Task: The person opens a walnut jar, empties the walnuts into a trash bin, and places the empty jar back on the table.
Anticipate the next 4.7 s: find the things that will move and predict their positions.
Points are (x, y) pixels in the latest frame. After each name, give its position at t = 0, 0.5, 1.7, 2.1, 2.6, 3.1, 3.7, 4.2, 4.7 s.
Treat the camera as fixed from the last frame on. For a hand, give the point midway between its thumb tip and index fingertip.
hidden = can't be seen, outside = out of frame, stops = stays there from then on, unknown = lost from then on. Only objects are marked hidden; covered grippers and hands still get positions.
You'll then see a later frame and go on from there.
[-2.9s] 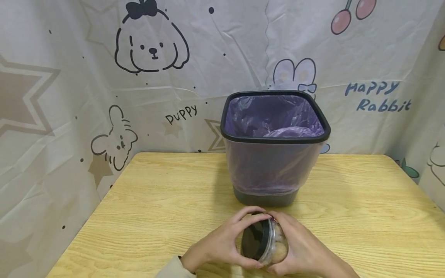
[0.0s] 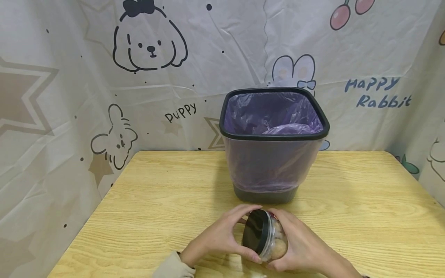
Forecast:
left hand: (258, 228) (259, 227) (264, 237) (264, 235) stops

